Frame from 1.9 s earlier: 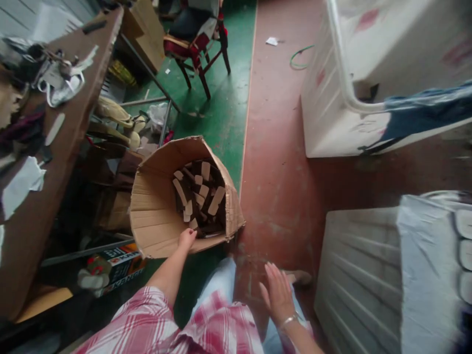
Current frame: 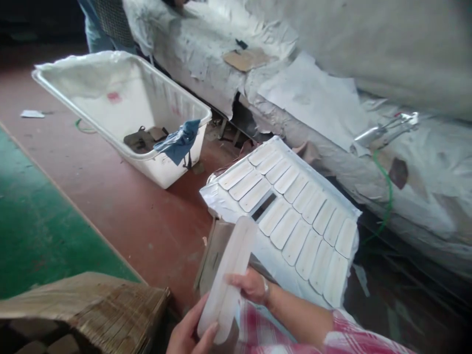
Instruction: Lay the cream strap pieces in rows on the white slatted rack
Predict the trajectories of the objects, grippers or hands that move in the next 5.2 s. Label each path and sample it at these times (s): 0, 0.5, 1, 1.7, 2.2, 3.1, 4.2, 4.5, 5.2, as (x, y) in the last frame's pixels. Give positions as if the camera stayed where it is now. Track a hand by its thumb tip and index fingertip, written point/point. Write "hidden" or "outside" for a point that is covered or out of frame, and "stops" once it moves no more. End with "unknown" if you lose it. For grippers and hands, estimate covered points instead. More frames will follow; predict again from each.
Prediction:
cream strap piece with brown flap: (228, 279) (289, 215) (276, 209) (271, 206) stops
left hand: (212, 324)/(211, 295) (280, 224)/(274, 225) (260, 214)/(256, 215) (256, 216)/(253, 218) (255, 212)/(251, 215) (253, 216)/(245, 217) (243, 201)/(238, 203) (244, 201)/(239, 202) (241, 203)/(237, 208)
right hand: (227, 278)/(219, 280) (282, 215)/(275, 217) (270, 211)/(271, 215) (268, 210)/(267, 216) unknown

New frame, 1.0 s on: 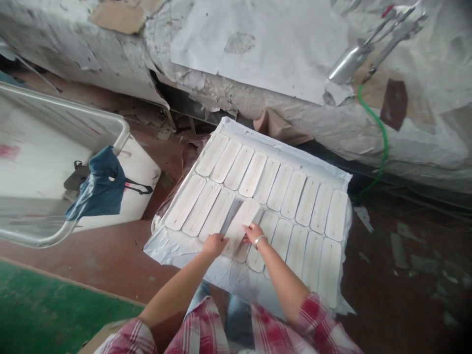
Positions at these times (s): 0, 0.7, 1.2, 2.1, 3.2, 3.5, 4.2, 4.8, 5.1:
cream strap piece with brown flap: (240, 228) (235, 226) (234, 224) stops
left hand: (226, 238)/(220, 244) (223, 241)/(219, 247) (220, 236)/(216, 243) (219, 242)/(211, 248) (203, 228)/(198, 234) (204, 229)/(198, 233) (200, 236)/(197, 243) (204, 236)/(202, 238) (202, 239)/(200, 236)

